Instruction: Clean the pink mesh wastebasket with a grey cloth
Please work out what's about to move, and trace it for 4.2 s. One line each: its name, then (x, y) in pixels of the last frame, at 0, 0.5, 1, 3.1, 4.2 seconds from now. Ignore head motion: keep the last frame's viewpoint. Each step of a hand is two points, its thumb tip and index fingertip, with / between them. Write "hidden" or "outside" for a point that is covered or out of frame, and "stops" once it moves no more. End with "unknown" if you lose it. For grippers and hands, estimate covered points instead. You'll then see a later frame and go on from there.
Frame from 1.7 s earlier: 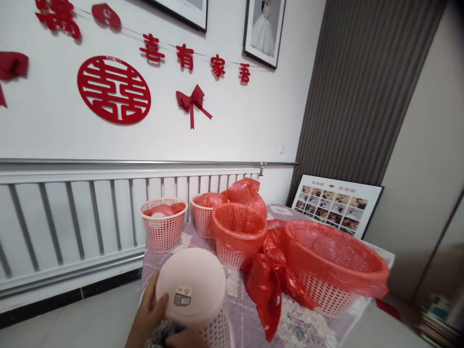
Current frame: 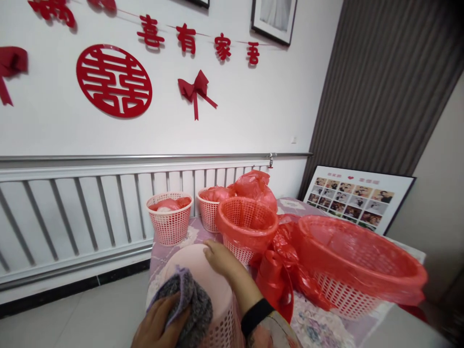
pink mesh wastebasket: (205, 302) (206, 303) (199, 300) (201, 309) (217, 305)
grey cloth: (183, 269) (213, 274) (178, 251) hidden (168, 309)
right hand: (205, 249)/(201, 242) (205, 248)/(198, 250) (209, 247)/(202, 243) (210, 246)/(204, 249) (215, 249)/(216, 238)

